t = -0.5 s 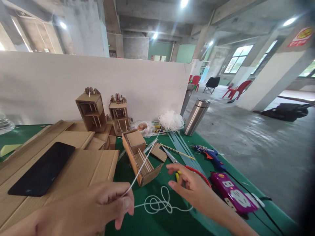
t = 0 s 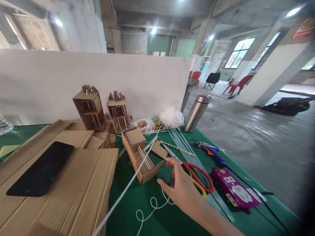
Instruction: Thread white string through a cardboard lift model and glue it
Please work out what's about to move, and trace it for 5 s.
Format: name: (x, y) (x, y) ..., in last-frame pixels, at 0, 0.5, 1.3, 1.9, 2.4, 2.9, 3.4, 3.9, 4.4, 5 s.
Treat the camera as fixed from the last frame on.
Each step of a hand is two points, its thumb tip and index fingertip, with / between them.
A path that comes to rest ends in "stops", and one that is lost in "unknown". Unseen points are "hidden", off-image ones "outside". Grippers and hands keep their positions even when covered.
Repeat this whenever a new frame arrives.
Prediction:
cardboard lift model: (141, 155) (141, 155) (142, 155) (141, 160) (141, 162) (140, 159) stops
right hand: (161, 177)/(164, 162) (169, 202)/(167, 207) (192, 178)/(194, 181) (175, 181)/(171, 185) (156, 178)/(154, 186) (153, 181)/(151, 190) (154, 182)/(154, 193) (156, 182)/(155, 194) (158, 184)/(155, 196) (156, 184)/(154, 197)

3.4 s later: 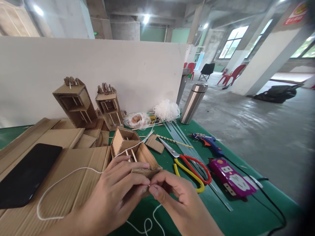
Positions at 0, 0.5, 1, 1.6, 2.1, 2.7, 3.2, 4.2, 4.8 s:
left hand: (142, 180)/(149, 186) (140, 183)/(151, 182) (144, 184)/(152, 184) (141, 182)/(148, 187) (144, 183)/(148, 189) (137, 186)/(144, 179) (140, 182)/(147, 186) (143, 186)/(150, 180) (145, 185)/(150, 182)
right hand: (148, 183)/(149, 195) (150, 182)/(149, 195) (152, 185)/(150, 198) (150, 185)/(149, 198) (150, 184)/(146, 194) (155, 181)/(151, 191) (156, 188)/(151, 193) (154, 187)/(151, 195) (155, 190)/(149, 198)

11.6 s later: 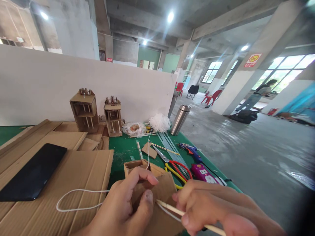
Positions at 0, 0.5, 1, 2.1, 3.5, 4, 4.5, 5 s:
cardboard lift model: (151, 193) (148, 197) (147, 197) (145, 185) (144, 203) stops
long wooden skewer: hidden (176, 216) outside (231, 165) (222, 178) (228, 185) (242, 166) (235, 161)
left hand: (153, 190)/(154, 188) (151, 185)/(156, 182) (150, 181)/(155, 176) (149, 188)/(153, 162) (161, 202)/(148, 182) (163, 203)/(147, 182) (160, 194)/(148, 180) (163, 195)/(150, 185)

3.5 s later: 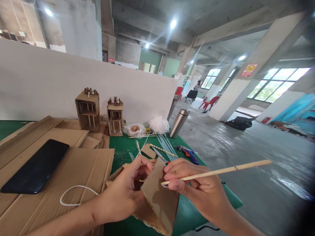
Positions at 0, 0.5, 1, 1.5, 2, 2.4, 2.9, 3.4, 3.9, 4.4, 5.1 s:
cardboard lift model: (148, 195) (147, 194) (146, 194) (147, 194) (147, 191) (147, 191) (148, 184) (138, 169) (132, 164) (131, 166) (132, 168)
long wooden skewer: (218, 172) (222, 177) (234, 162) (229, 159) (228, 163) (230, 168) (230, 168) (215, 170) (161, 159) (157, 174) (157, 174)
left hand: (163, 195)/(151, 177) (165, 195)/(150, 177) (162, 188)/(151, 175) (165, 189)/(152, 180) (136, 167)/(137, 179) (119, 148)/(106, 155) (134, 169)/(129, 178) (130, 161)/(128, 170) (124, 155)/(122, 161) (125, 156)/(122, 163) (127, 159)/(124, 166)
right hand: (168, 183)/(165, 184) (174, 182)/(165, 185) (195, 170)/(181, 175) (201, 165)/(186, 171) (204, 165)/(185, 165) (202, 170)/(187, 175) (197, 165)/(183, 169) (184, 153)/(172, 150) (158, 164)/(157, 167) (136, 178)/(139, 183) unknown

